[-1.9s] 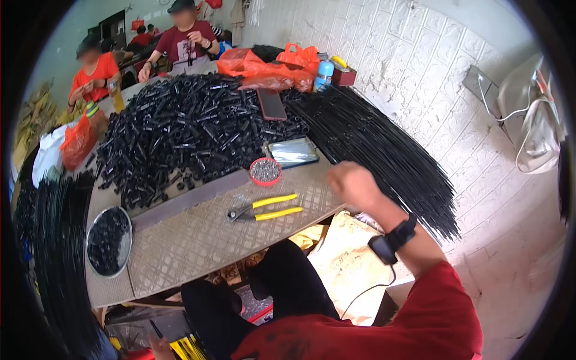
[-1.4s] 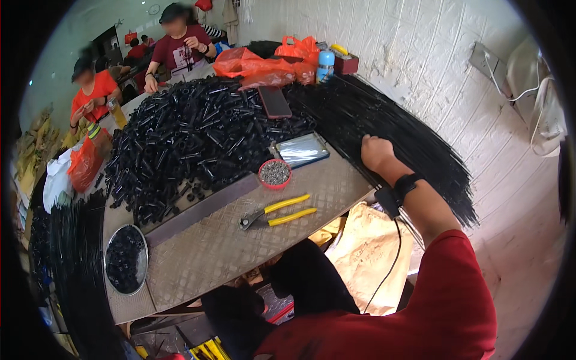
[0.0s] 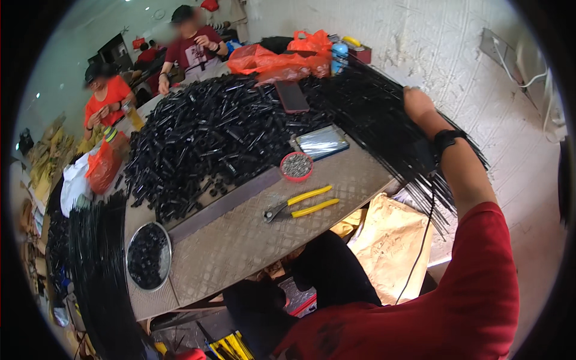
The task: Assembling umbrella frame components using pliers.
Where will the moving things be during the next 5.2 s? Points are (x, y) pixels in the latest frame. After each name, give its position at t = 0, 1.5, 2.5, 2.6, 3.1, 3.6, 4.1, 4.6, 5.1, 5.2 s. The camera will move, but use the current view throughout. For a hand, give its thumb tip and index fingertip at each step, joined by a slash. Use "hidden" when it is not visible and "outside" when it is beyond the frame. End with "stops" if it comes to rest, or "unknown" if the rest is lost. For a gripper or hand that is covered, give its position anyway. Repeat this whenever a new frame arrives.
bundle of black umbrella ribs: (396, 121) (322, 135) (280, 275) (285, 275) (280, 288) (293, 265) (291, 269) (296, 269) (318, 261) (325, 264)
left hand: outside (201, 345)/(99, 246) (300, 281)/(300, 272) (302, 278)/(303, 270) (314, 288)/(308, 264) (310, 271)/(311, 261) (284, 281)/(299, 272) (289, 275)/(312, 265) (302, 268)/(325, 248) (312, 266)/(329, 244)
right hand: (409, 96)/(408, 95) (360, 184)/(365, 196) (310, 288)/(312, 282) (315, 286)/(320, 280) (333, 268)/(341, 264) (346, 291)/(339, 300) (341, 289)/(341, 306) (345, 287)/(342, 309) (365, 261)/(341, 300) (373, 256)/(342, 296)

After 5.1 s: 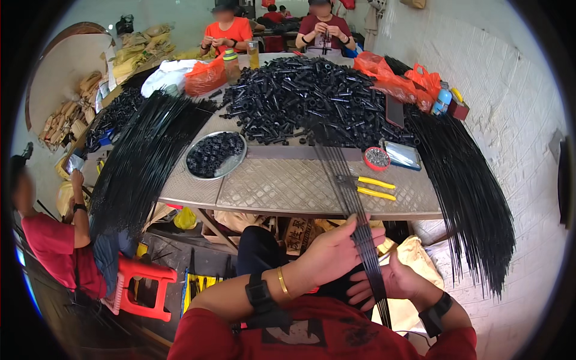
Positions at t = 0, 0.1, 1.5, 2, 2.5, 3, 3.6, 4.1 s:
bundle of black umbrella ribs: (360, 227) (366, 229) (312, 181) (309, 181) (294, 193) (298, 202) stops
left hand: (351, 218)/(372, 218) (362, 215)/(379, 213) (316, 188)/(323, 185) (322, 205)/(327, 195) (299, 222)/(288, 173) (286, 206)/(285, 177) (299, 227)/(284, 183) (301, 224)/(285, 183)
right hand: (393, 249)/(351, 280) (403, 244)/(355, 275) (330, 104)/(327, 115) (309, 138)/(304, 149) (305, 214)/(288, 205) (316, 168)/(309, 151) (308, 147)/(320, 122) (290, 156)/(292, 141)

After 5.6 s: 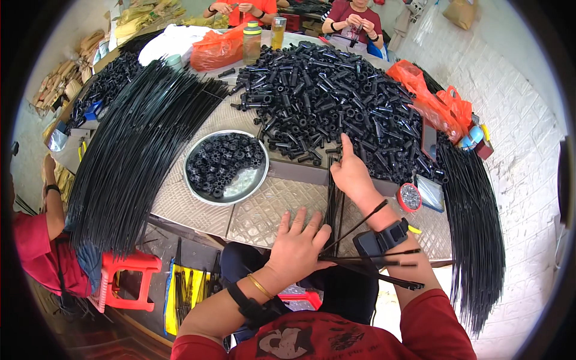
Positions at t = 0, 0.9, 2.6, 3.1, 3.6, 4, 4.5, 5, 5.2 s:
bundle of black umbrella ribs: (333, 229) (330, 238) (330, 235) (330, 225) (330, 223) (327, 229) (360, 235) (387, 243) (372, 260)
left hand: (328, 262)/(326, 228) (329, 263)/(319, 208) (332, 262)/(317, 209) (326, 257)/(346, 226) (321, 251)/(336, 220) (314, 263)/(327, 215) (362, 286)/(373, 261) (367, 254)/(373, 238) (366, 231)/(374, 216)
right hand: (336, 164)/(347, 134) (329, 157)/(345, 126) (338, 164)/(336, 151) (331, 282)/(313, 262) (320, 269)/(301, 260) (318, 268)/(304, 260) (317, 269)/(304, 249) (430, 192)/(431, 189) (422, 190)/(423, 188)

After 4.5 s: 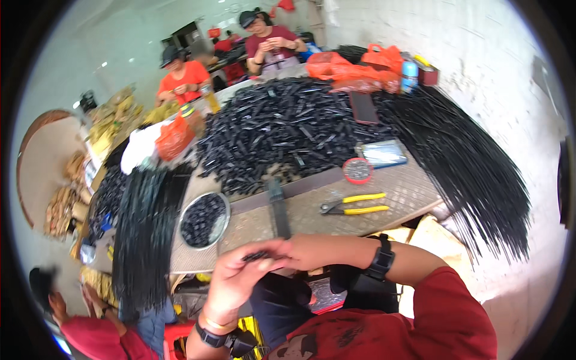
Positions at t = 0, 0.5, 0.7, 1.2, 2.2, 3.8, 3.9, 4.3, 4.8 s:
bundle of black umbrella ribs: (282, 227) (284, 224) (274, 241) (272, 247) (272, 233) (279, 229) (279, 229) (279, 247) (271, 240)
left hand: (270, 262)/(279, 242) (258, 237)/(272, 224) (250, 222)/(265, 209) (259, 224)/(264, 210) (266, 246)/(255, 206) (268, 241)/(277, 228) (269, 240)/(278, 227) (270, 231)/(276, 216) (264, 236)/(269, 221)
right hand: (272, 265)/(264, 255) (384, 152)/(385, 149) (380, 155)/(380, 153) (382, 146)/(384, 144) (279, 261)/(271, 251) (281, 264)/(280, 250) (281, 264)/(280, 249) (309, 237)/(301, 225) (312, 225)/(299, 217)

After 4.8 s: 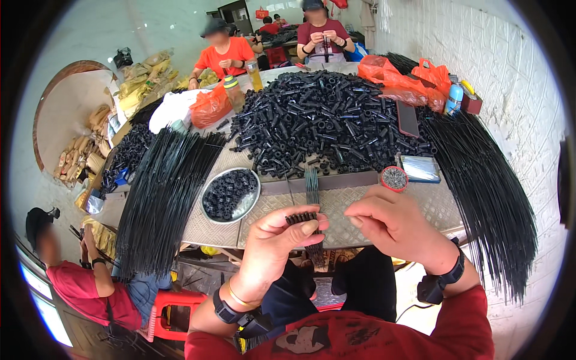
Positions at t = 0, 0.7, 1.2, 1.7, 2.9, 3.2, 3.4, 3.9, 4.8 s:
bundle of black umbrella ribs: (313, 229) (317, 233) (317, 245) (316, 232) (320, 229) stops
thin silver wire: (340, 214) (330, 220) (330, 217) (331, 214) (339, 223) (339, 224) (339, 224) (333, 228) (325, 231)
left hand: (308, 224)/(315, 210) (305, 231)/(313, 218) (313, 220)/(318, 202) (310, 230)/(318, 213) (314, 235)/(321, 221) (316, 238)/(323, 223) stops
right hand: (359, 222)/(349, 212) (360, 226)/(342, 217) (334, 224)/(327, 216) (358, 224)/(348, 213) (365, 231)/(354, 221) unknown

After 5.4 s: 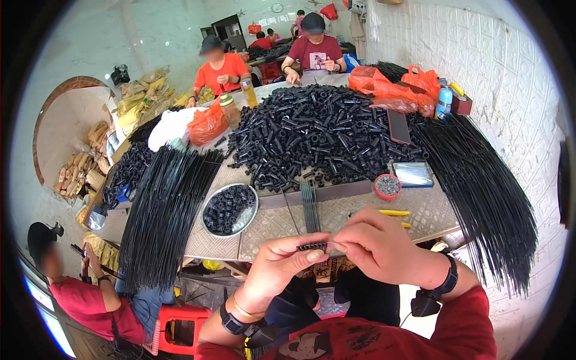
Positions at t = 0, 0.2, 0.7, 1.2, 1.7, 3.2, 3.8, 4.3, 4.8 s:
bundle of black umbrella ribs: (312, 234) (311, 236) (311, 233) (300, 236) (314, 242) (312, 243) stops
thin silver wire: (328, 241) (324, 243) (308, 238) (293, 232) (288, 252) (314, 287) (310, 298) (325, 279) (329, 279)
left hand: (317, 253)/(325, 234) (319, 255)/(327, 235) (324, 250)/(334, 233) (287, 227)/(314, 211) (325, 274)/(317, 227) (319, 260)/(319, 227) (308, 255)/(315, 227) (316, 258)/(315, 226) (315, 263)/(316, 224)
right hand: (343, 250)/(339, 241) (344, 247)/(339, 239) (333, 253)/(328, 225) (384, 336)/(369, 327) (444, 356)/outside (336, 253)/(322, 234) (410, 177)/(411, 174) (413, 171)/(413, 169) (413, 166)/(411, 165)

